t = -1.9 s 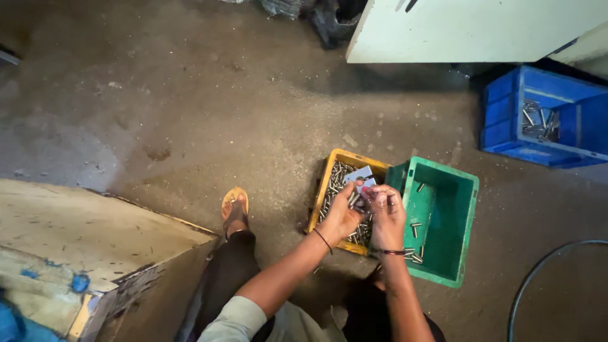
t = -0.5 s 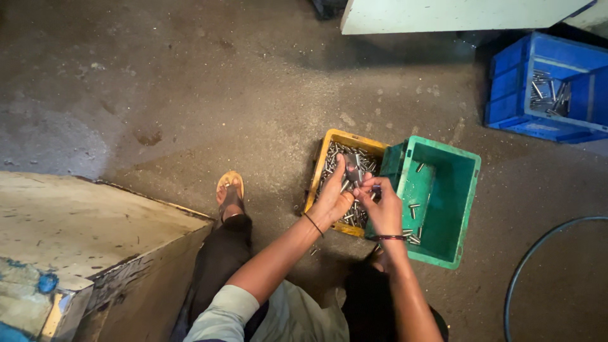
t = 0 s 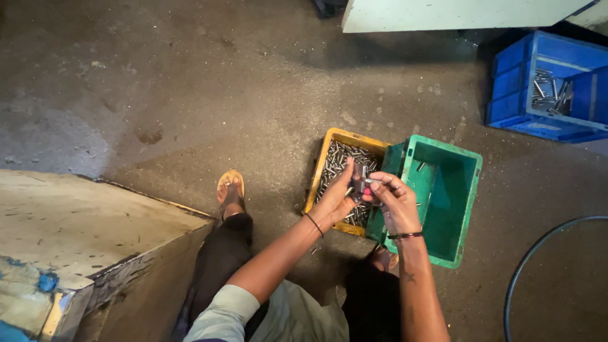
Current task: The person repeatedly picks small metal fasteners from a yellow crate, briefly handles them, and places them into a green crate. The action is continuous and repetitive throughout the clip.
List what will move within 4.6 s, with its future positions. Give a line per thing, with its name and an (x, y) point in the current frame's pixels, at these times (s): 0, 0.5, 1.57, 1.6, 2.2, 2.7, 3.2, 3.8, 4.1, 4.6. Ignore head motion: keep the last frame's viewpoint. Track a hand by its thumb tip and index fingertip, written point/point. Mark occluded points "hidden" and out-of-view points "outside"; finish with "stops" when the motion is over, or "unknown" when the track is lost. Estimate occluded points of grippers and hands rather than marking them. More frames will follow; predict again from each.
grey slotted metal gauge plate: (358, 178) (358, 174) (355, 178) (356, 179) (347, 169) (353, 178) (352, 179) (349, 170) stops
small steel pin: hidden hidden hidden hidden hidden (367, 180) (367, 179) (379, 182) hidden hidden
left hand: (346, 161)/(357, 176) (344, 158)/(355, 175) (345, 160)/(358, 175) (346, 160)/(360, 175) (333, 152)/(361, 164) (342, 157)/(360, 172) (342, 158)/(361, 171) (334, 152)/(355, 162) (333, 152)/(363, 160) (335, 153)/(367, 163)
right hand: (376, 184)/(373, 176) (386, 179)/(379, 180) (365, 182)/(361, 175) (364, 182)/(360, 175) (356, 186)/(359, 173) (365, 184)/(362, 175) (366, 185)/(361, 175) (380, 185)/(374, 179) (358, 188)/(363, 176) (349, 188)/(354, 181)

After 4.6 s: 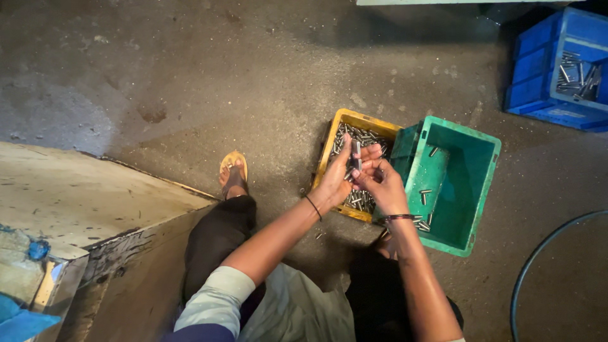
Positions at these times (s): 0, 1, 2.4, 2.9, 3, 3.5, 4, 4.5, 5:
grey slotted metal gauge plate: (355, 156) (362, 166) (363, 154) (360, 159) (362, 161) (363, 164) (362, 143) (356, 156) (361, 163)
small steel pin: hidden hidden hidden hidden hidden hidden hidden (379, 161) (367, 168)
left hand: (343, 136)/(376, 148) (353, 143)/(369, 162) (352, 142)/(366, 153) (349, 140)/(371, 149) (350, 141)/(374, 153) (352, 141)/(374, 153) (348, 145)/(359, 146) (340, 140)/(350, 156) (354, 143)/(363, 163)
right hand: (356, 174)/(362, 167) (373, 169)/(369, 161) (357, 178)/(364, 164) (382, 167)/(381, 159) (380, 168)/(379, 159) (378, 167)/(376, 160) (369, 163)/(369, 163) (376, 167)/(373, 158) (365, 172)/(363, 162)

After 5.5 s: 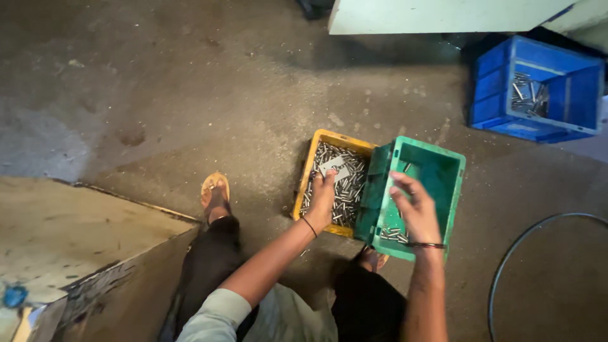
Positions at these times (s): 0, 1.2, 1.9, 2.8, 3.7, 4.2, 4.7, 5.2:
grey slotted metal gauge plate: (334, 170) (349, 181) (349, 179) (353, 186) (353, 185) (352, 186) (358, 190) (356, 185)
left hand: (332, 171)/(336, 172) (350, 184)/(349, 183) (352, 181)/(351, 180) (355, 185)/(356, 185) (355, 185)/(356, 185) (353, 184)/(353, 185) (360, 188)/(361, 189) (356, 185)/(357, 185)
right hand: (392, 190)/(393, 176) (371, 225)/(367, 215) (381, 218)/(396, 207) (378, 222)/(387, 208) (379, 218)/(383, 207) (382, 211)/(384, 201) (358, 199)/(359, 191) (376, 207)/(378, 202)

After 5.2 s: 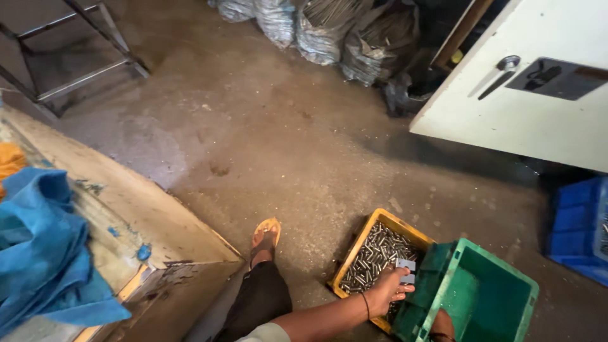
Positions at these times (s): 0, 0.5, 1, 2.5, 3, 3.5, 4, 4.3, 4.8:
grey slotted metal gauge plate: (406, 271) (410, 264) (413, 259) (411, 257) (410, 258) (405, 248) (402, 247) (405, 254) (408, 257)
handful of steel pins: hidden (462, 312) (401, 266) (395, 265) (395, 266) (390, 261) (388, 261) (392, 264) (393, 266)
left hand: (406, 270)/(406, 271) (403, 261)/(410, 267) (406, 254)/(409, 263) (401, 238)/(403, 257) (399, 237)/(402, 257) (391, 231)/(399, 249) (389, 229)/(396, 248) (396, 231)/(399, 253) (399, 233)/(399, 255)
right hand: (421, 303)/(424, 298) (465, 305)/(467, 305) (401, 272)/(412, 266) (429, 266)/(425, 259) (423, 265)/(418, 258) (417, 264)/(409, 265) (421, 264)/(421, 258) (425, 263)/(419, 255) (427, 261)/(417, 256)

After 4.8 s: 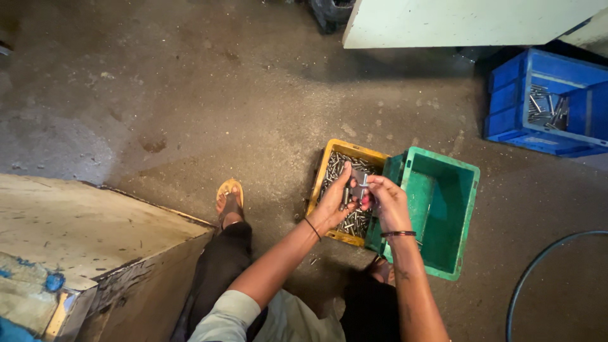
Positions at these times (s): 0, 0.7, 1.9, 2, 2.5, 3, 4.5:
grey slotted metal gauge plate: (358, 184) (347, 175) (353, 187) (345, 185) (340, 172) (341, 177) (339, 177)
handful of steel pins: (346, 197) (342, 193) (339, 203) (337, 201) (333, 194) stops
left hand: (345, 164)/(350, 185) (331, 163)/(340, 179) (346, 163)/(347, 185) (340, 159)/(342, 180) (324, 156)/(335, 172) stops
right hand: (375, 183)/(366, 181) (348, 195)/(350, 195) (366, 189)/(362, 188) (377, 183)/(368, 188) (334, 199)/(341, 197) (362, 186)/(356, 182) (347, 199)/(350, 187)

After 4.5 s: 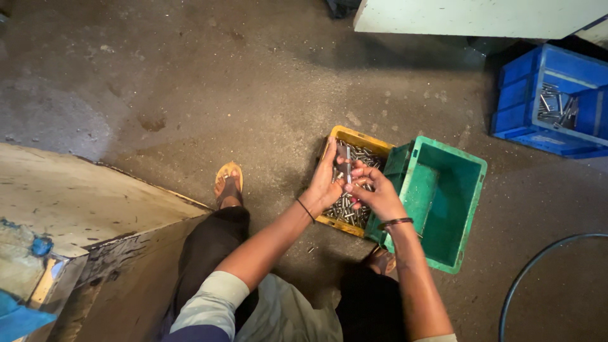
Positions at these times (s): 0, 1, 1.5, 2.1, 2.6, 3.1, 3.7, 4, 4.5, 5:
grey slotted metal gauge plate: (343, 163) (349, 168) (349, 168) (347, 169) (352, 173) (351, 172) (352, 171) (354, 172) (355, 158) (351, 172)
left hand: (327, 142)/(337, 162) (336, 144)/(343, 166) (334, 142)/(345, 166) (338, 144)/(347, 159) (344, 148)/(357, 163) (342, 148)/(370, 161) (340, 144)/(351, 166) (346, 147)/(367, 165) (338, 148)/(350, 161) (339, 151)/(344, 171)
right hand: (349, 186)/(353, 174) (378, 168)/(370, 172) (346, 182)/(359, 173) (364, 175)/(360, 163) (361, 173)/(358, 167) (357, 179)/(359, 176) (366, 178)/(362, 172) (366, 175)/(361, 171) (339, 184)/(346, 180) (363, 178)/(360, 171)

